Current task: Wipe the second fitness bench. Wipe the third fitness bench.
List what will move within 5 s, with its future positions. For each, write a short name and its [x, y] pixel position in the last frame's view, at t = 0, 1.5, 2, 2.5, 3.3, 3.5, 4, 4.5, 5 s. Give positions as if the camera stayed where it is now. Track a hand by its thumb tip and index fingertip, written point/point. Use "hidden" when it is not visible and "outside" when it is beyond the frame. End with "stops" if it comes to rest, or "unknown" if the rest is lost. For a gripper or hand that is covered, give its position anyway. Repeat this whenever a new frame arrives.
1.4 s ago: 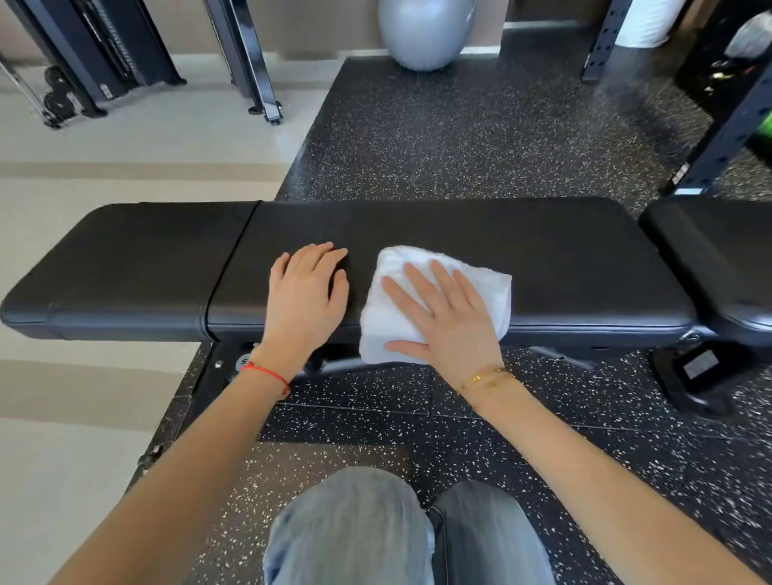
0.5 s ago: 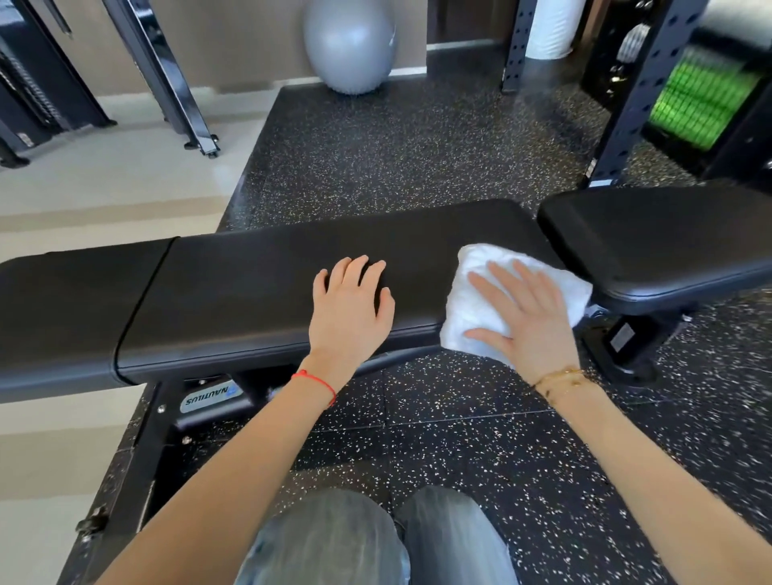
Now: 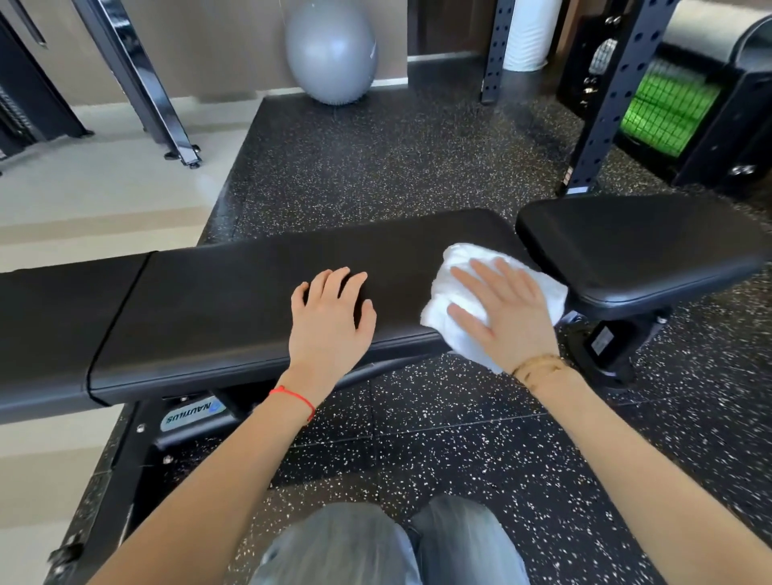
white cleaning cloth: [492, 302] [396, 320] [444, 312] [475, 313] outside hidden hidden hidden hidden
left hand: [364, 301]/[357, 281] [291, 317]/[286, 295] [292, 319]/[287, 297] [295, 320]/[289, 298] outside/[331, 20] unknown
right hand: [456, 302]/[460, 273] [366, 360]/[362, 302] [402, 350]/[409, 290] [443, 343]/[444, 292] outside/[721, 18] unknown

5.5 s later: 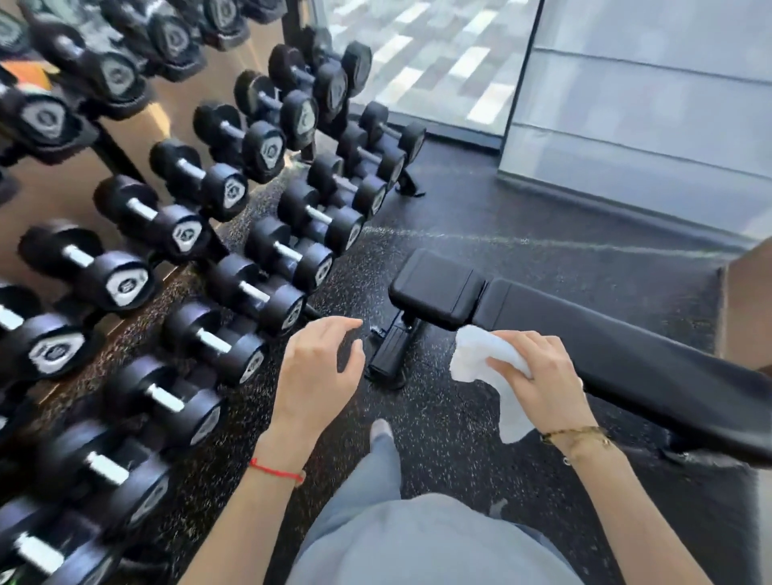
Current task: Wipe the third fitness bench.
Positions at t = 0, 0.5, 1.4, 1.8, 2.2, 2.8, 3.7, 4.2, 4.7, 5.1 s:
white cleaning cloth: [503, 372] [469, 251] [438, 291] [434, 296] [442, 290] [434, 296] [438, 303] [441, 312] stops
left hand: [356, 343]/[358, 325] [384, 208]/[388, 203] [408, 277]/[412, 269] [406, 278]/[409, 267] [406, 277]/[409, 267] [410, 291]/[408, 273] [405, 281]/[410, 272] stops
right hand: [493, 357]/[491, 338] [460, 233]/[463, 236] [425, 295]/[433, 280] [425, 295]/[429, 278] [428, 290]/[438, 272] [423, 297]/[427, 279] [425, 307]/[433, 287] [425, 320]/[435, 301] [425, 317]/[440, 297] [421, 318]/[430, 299]

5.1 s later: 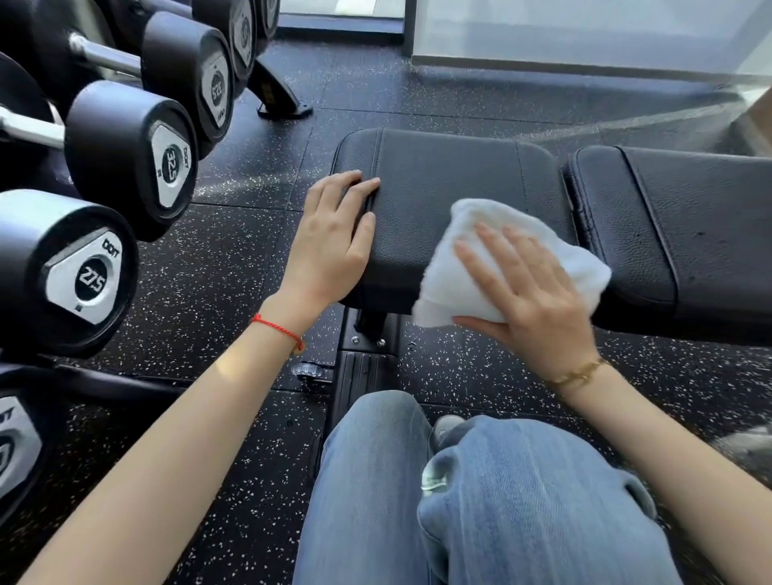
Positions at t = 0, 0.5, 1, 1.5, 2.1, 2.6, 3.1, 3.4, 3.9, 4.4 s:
white cleaning cloth: [504, 265] [516, 258] [496, 209] [603, 219] [669, 251] [716, 265] [713, 264] [669, 208] [660, 189] [697, 188]
left hand: [367, 211]/[370, 182] [366, 212]/[370, 182] [370, 213]/[372, 184] [456, 208]/[442, 180] [498, 221]/[482, 187] [500, 221]/[482, 187] [521, 215]/[484, 186] [521, 216]/[491, 183] [522, 215]/[494, 182] [544, 218]/[513, 182]
right hand: [453, 308]/[470, 237] [462, 292]/[486, 217] [455, 209]/[456, 160] [570, 225]/[579, 177] [630, 232]/[652, 195] [677, 256]/[689, 211] [676, 278]/[657, 221] [627, 215]/[621, 170] [621, 188]/[613, 149] [658, 180]/[652, 147]

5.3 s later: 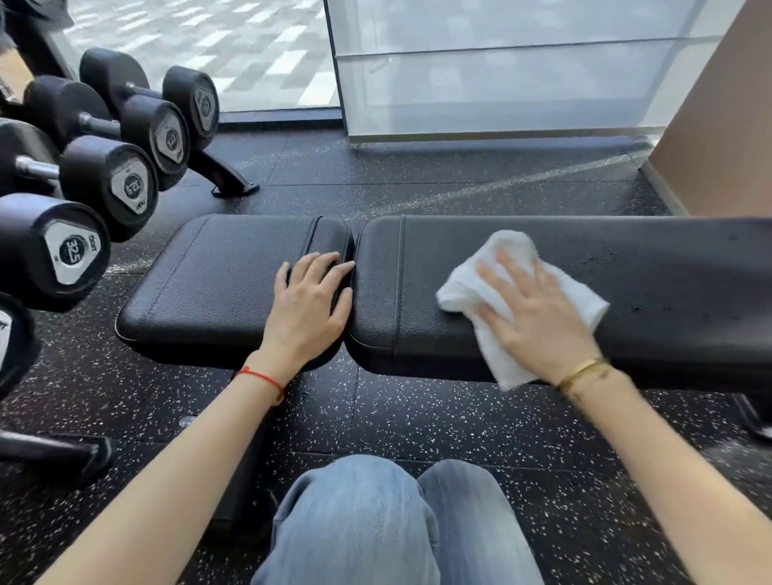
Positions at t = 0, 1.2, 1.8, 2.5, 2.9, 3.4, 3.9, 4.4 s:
white cleaning cloth: [516, 305] [464, 330] [432, 327] [518, 278] [501, 293] [479, 306] [533, 295] [571, 251]
left hand: [347, 290]/[348, 265] [347, 291]/[346, 265] [346, 289]/[346, 264] [347, 290]/[346, 264] [347, 290]/[347, 265] [348, 282]/[349, 257] [447, 276]/[447, 252] [482, 282]/[472, 259]
right hand: [479, 305]/[480, 265] [418, 339]/[422, 294] [390, 357]/[394, 302] [475, 267]/[487, 238] [465, 286]/[464, 245] [439, 301]/[442, 262] [491, 287]/[493, 252] [537, 239]/[542, 216]

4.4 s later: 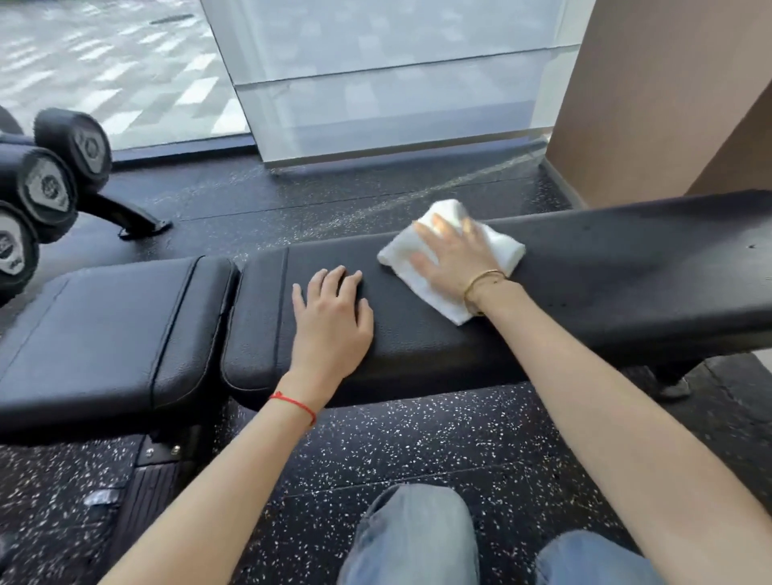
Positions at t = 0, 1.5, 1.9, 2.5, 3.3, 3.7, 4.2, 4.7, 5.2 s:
white cleaning cloth: [449, 257] [480, 334] [482, 333] [470, 323] [529, 277] [499, 311] [522, 279] [536, 251] [541, 325]
left hand: [361, 302]/[354, 278] [360, 303]/[354, 277] [357, 304]/[353, 276] [360, 303]/[355, 277] [362, 303]/[358, 277] [365, 303]/[356, 278] [432, 291]/[420, 271] [438, 295]/[427, 275] [438, 295]/[426, 276]
right hand: [413, 251]/[420, 227] [442, 372]/[444, 306] [444, 380]/[440, 321] [423, 357]/[433, 297] [491, 277]/[488, 236] [464, 323]/[450, 276] [488, 278]/[482, 245] [500, 250]/[496, 221] [505, 375]/[501, 309]

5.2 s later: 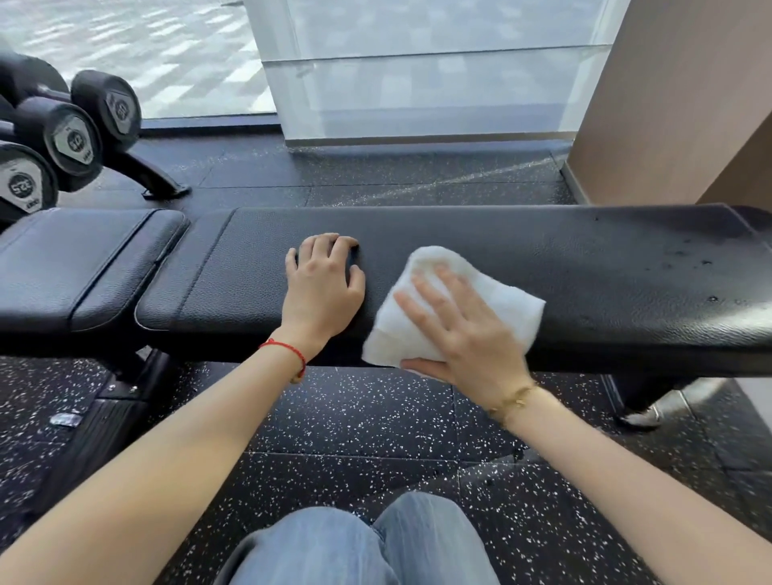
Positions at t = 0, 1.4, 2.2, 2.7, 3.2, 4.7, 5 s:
white cleaning cloth: [449, 311] [565, 294] [644, 248] [714, 245] [738, 268] [769, 317] [711, 272]
left hand: [352, 268]/[352, 250] [354, 270]/[351, 247] [511, 270]/[487, 244] [515, 269]/[492, 244] [504, 267]/[488, 240] [528, 272]/[515, 243] [529, 273]/[521, 243]
right hand: [402, 356]/[411, 290] [518, 283]/[529, 251] [608, 241]/[594, 215] [677, 237]/[673, 203] [702, 256]/[679, 225] [712, 352]/[702, 288] [673, 263]/[660, 227]

